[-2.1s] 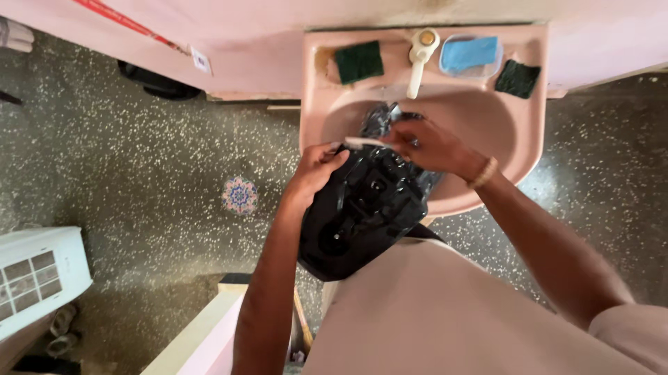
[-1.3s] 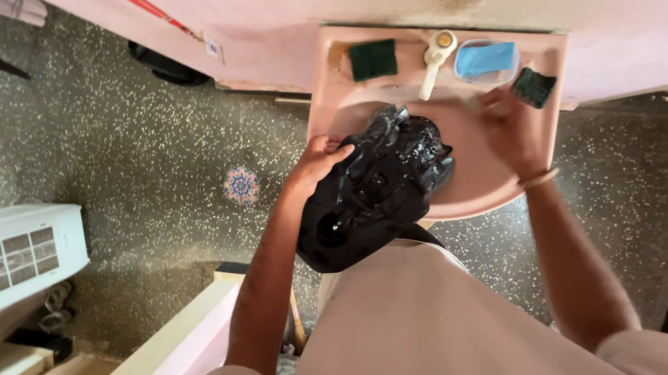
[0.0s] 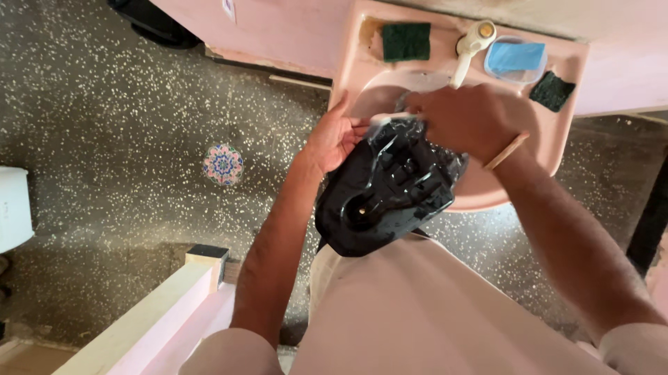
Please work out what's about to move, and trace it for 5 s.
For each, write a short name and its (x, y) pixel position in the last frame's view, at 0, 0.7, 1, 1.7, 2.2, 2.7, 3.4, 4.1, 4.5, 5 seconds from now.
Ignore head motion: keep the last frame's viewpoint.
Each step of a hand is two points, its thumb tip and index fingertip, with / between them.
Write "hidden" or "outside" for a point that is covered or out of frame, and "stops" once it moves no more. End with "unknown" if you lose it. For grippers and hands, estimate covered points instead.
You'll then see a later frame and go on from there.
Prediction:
white and green toothbrush: (399, 118) (409, 159) (405, 152) (424, 136) (426, 150) (427, 154) (421, 139) (404, 143) (395, 152) (397, 146)
left hand: (345, 93)/(378, 124) (374, 123)/(382, 121) (377, 122)/(380, 121) (384, 118)/(379, 121) (383, 119)/(374, 123) (380, 117)/(373, 119) (381, 120)/(374, 121) (383, 115)/(373, 121) (385, 114)/(375, 121) (383, 109)/(373, 117)
right hand: (425, 129)/(411, 125) (441, 157)/(435, 154) (434, 159)/(424, 152) (444, 160)/(432, 151) (447, 164)/(436, 157) (451, 156)/(454, 159) (443, 137)/(434, 133) (427, 134)/(429, 131) (430, 137)/(426, 134) (434, 137)/(428, 135)

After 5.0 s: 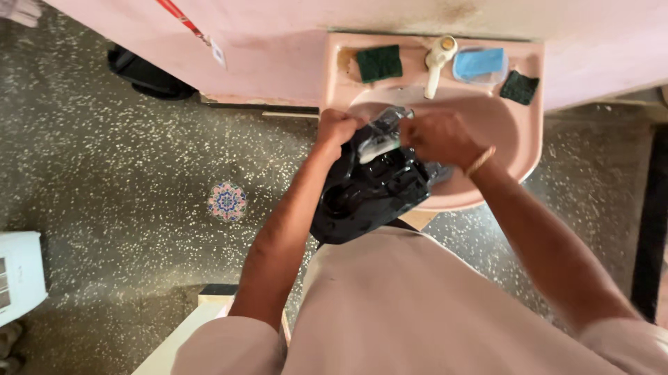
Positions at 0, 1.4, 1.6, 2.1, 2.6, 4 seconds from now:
black plastic housing: (376, 179) (370, 176) (370, 176) (372, 176) (392, 174) (400, 176)
white and green toothbrush: (384, 148) (393, 145) (395, 147) (402, 126) (399, 111) (384, 124)
left hand: (367, 119)/(358, 128) (368, 111)/(357, 120) (368, 111)/(356, 120) (362, 112)/(364, 117) (328, 95)/(380, 108) (316, 99)/(381, 113)
right hand: (417, 134)/(410, 134) (429, 139)/(424, 137) (432, 142)/(425, 140) (429, 131)/(431, 129) (420, 118)/(415, 117) (411, 111)/(413, 112)

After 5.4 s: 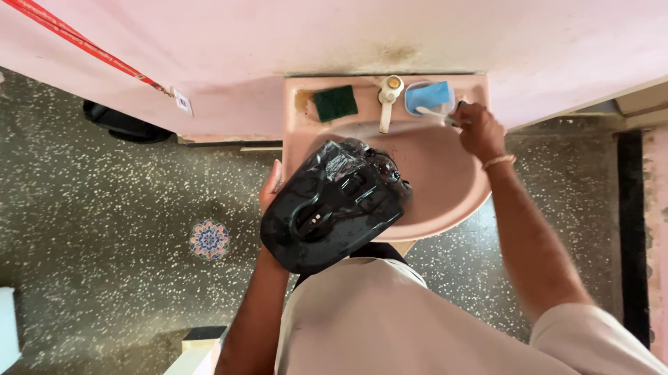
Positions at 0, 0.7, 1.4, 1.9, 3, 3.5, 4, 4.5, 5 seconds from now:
black plastic housing: (334, 203) (337, 208) (352, 209) (343, 210) (356, 210) (343, 210) (328, 201) (320, 200) (320, 199)
white and green toothbrush: (438, 117) (434, 94) (344, 160) (336, 196) (334, 147) (319, 174) (323, 168) (320, 189) (332, 181)
left hand: (277, 160)/(325, 164) (263, 167)/(320, 166) (278, 154)/(331, 155) (272, 153)/(324, 152) (269, 178)/(321, 164) (257, 174)/(318, 157) (251, 161)/(302, 150) (242, 160)/(298, 144) (239, 158)/(301, 143)
right hand: (460, 124)/(454, 117) (450, 107)/(449, 106) (378, 170)/(361, 170) (360, 180)/(356, 189) (346, 140)/(338, 145) (341, 161)/(336, 171) (350, 182)/(334, 188) (358, 189)/(340, 190) (363, 185)/(346, 181)

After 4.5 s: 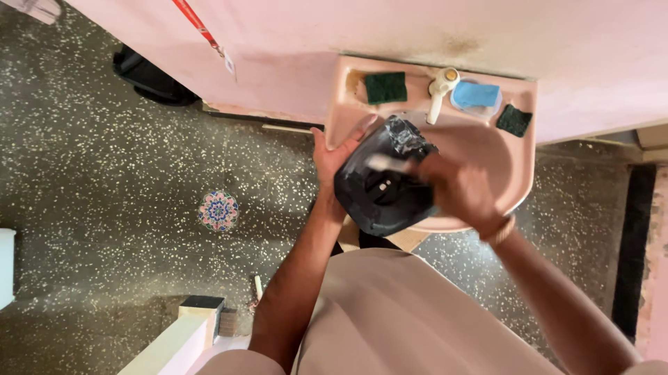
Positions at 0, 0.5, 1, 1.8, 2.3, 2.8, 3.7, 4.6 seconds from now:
black plastic housing: (386, 177) (385, 177) (381, 180) (392, 179) (391, 176) (376, 176) (375, 194) (386, 180)
white and green toothbrush: (396, 165) (407, 159) (399, 168) (398, 174) (393, 160) (407, 163) (356, 177) (358, 155)
left hand: (312, 125)/(376, 117) (310, 122)/(377, 117) (305, 122)/(376, 118) (308, 125)/(371, 115) (314, 123)/(375, 129) (318, 125)/(368, 135) (289, 174)/(350, 161) (290, 165)/(353, 144)
right hand: (437, 170)/(418, 168) (439, 168)/(422, 161) (435, 171)/(423, 173) (405, 240)/(413, 193) (384, 205)/(391, 191) (417, 193)/(413, 169) (387, 168)/(382, 173) (384, 156)/(387, 159)

